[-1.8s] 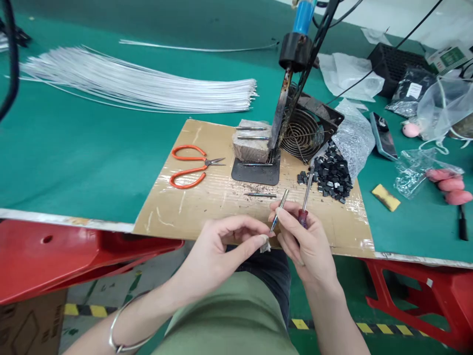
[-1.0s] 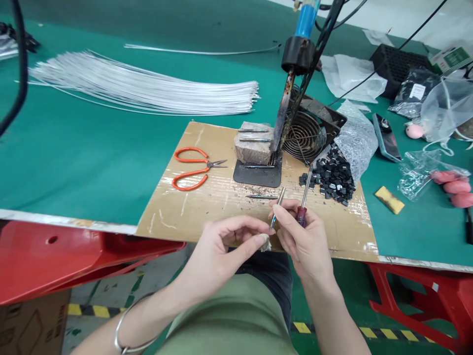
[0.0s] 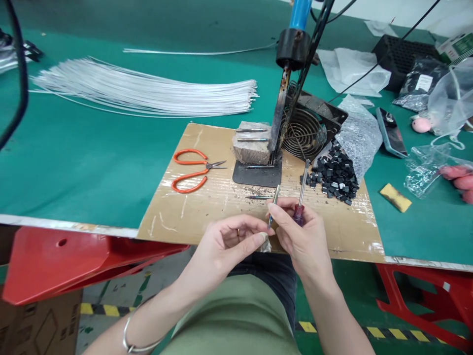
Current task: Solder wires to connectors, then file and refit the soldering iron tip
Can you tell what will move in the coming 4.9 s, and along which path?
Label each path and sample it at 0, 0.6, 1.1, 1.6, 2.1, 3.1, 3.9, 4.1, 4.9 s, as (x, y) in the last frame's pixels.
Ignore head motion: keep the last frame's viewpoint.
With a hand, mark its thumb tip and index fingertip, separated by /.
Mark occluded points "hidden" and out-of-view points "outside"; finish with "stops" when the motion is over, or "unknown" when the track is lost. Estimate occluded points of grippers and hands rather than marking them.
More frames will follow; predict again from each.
red-handled screwdriver: (300, 205) (298, 197) (290, 167) (284, 149) (316, 162) (320, 154) (318, 149) stops
metal soldering iron tip: (274, 206) (274, 201) (270, 185) (269, 178) (272, 175) (272, 167) stops
small grey cloth wad: (265, 246) (265, 239) (260, 216) (260, 200) (272, 173) (272, 169) stops
left hand: (269, 235)/(271, 233) (268, 227)/(269, 226) (266, 203)/(263, 208) (263, 189)/(262, 194) (270, 167)/(267, 176) (270, 160)/(267, 168) (271, 158)/(267, 166) stops
right hand: (267, 206)/(270, 209) (269, 199)/(267, 200) (262, 180)/(264, 179) (261, 167)/(261, 165) (316, 171)/(312, 178) (311, 163)/(321, 157) (316, 159)/(320, 155) stops

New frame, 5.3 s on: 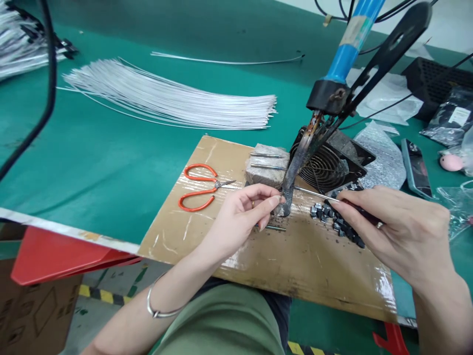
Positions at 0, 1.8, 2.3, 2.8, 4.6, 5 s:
orange-handled pliers: (205, 186) (192, 186) (196, 215) (195, 211) stops
red-handled screwdriver: (340, 202) (462, 260) (465, 266) (470, 277) stops
metal soldering iron tip: (274, 228) (274, 228) (274, 228) (274, 228) (259, 280) (257, 282)
small grey cloth wad: (282, 209) hidden hidden hidden (238, 339) (231, 349)
left hand: (287, 197)/(281, 202) (185, 194)/(179, 192) (192, 221)/(189, 208) (194, 214)/(197, 207) (258, 289)/(246, 329) (256, 289)/(243, 337)
right hand: (333, 204)/(339, 202) (452, 261)/outside unknown

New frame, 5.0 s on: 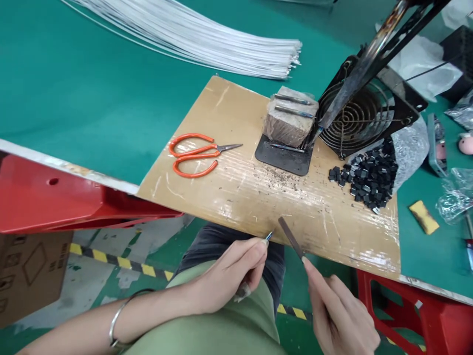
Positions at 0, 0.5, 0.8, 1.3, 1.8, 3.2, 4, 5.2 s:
flat metal file: (294, 243) (279, 221) (276, 231) (272, 218) (277, 242) (274, 242) (278, 243) (278, 247)
left hand: (270, 240)/(253, 283) (271, 238)/(251, 281) (269, 239)/(250, 278) (266, 242)/(251, 274) (263, 242)/(246, 277) (261, 246)/(244, 268) (260, 246)/(248, 268) (264, 246)/(241, 269)
right hand: (318, 279)/(316, 264) (308, 265)/(296, 240) (305, 272)/(293, 247) (302, 266)/(294, 240) (310, 279)/(298, 256) (303, 277)/(283, 253) (306, 281)/(296, 255) (304, 280)/(296, 258)

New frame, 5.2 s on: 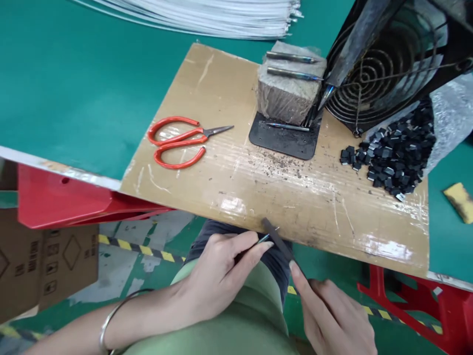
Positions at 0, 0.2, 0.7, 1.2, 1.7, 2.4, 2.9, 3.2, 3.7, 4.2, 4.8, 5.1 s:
flat metal file: (279, 243) (277, 215) (277, 239) (277, 243) (275, 228) (278, 239) (277, 230) (281, 243) (277, 232) (272, 212) (281, 244) (275, 228)
small grey cloth wad: hidden hidden (245, 285) hidden hidden (244, 283) (237, 295) (242, 290) (242, 289) (241, 289) (238, 290) (236, 290)
left hand: (263, 242)/(237, 267) (264, 241)/(236, 268) (257, 241)/(251, 274) (259, 242)/(248, 274) (261, 240)/(245, 272) (265, 240)/(251, 276) (269, 238)/(256, 272) (265, 240)/(263, 268) (267, 241)/(260, 269) (269, 239)/(254, 271) stops
right hand: (310, 277)/(299, 257) (311, 262)/(302, 245) (310, 280)/(296, 261) (310, 278)/(296, 257) (309, 270)/(295, 248) (306, 275)/(291, 250) (306, 270)/(290, 247) (309, 280)/(291, 255) (306, 273)/(291, 249) (305, 262)/(287, 246) (309, 273)/(291, 250) (308, 265)/(296, 251)

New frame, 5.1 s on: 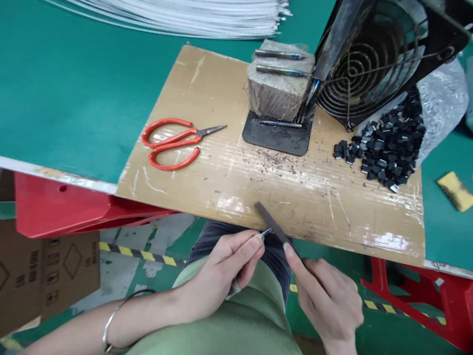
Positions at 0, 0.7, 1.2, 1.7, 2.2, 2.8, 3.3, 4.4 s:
flat metal file: (273, 225) (271, 210) (272, 228) (280, 241) (275, 225) (274, 217) (276, 234) (276, 215)
left hand: (266, 231)/(250, 268) (257, 238)/(252, 262) (258, 239)/(254, 263) (260, 237)/(259, 264) (256, 239)/(250, 263) (257, 242)/(253, 262) (260, 242)/(256, 267) (256, 237)/(253, 260)
right hand: (307, 260)/(293, 246) (306, 258)/(296, 238) (306, 266)/(289, 243) (308, 273)/(296, 254) (306, 265)/(295, 250) (305, 258)/(286, 238) (309, 268)/(297, 252) (306, 256)/(301, 240)

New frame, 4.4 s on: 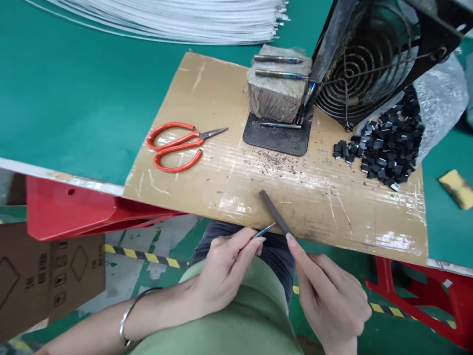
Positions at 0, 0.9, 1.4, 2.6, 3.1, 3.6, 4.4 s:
flat metal file: (276, 214) (270, 217) (277, 236) (270, 227) (278, 238) (275, 231) (278, 237)
right hand: (307, 255)/(301, 238) (304, 261)/(283, 244) (304, 274)/(286, 257) (300, 267)/(285, 247) (303, 271)/(290, 250) (302, 268)/(288, 247) (308, 269)/(297, 254)

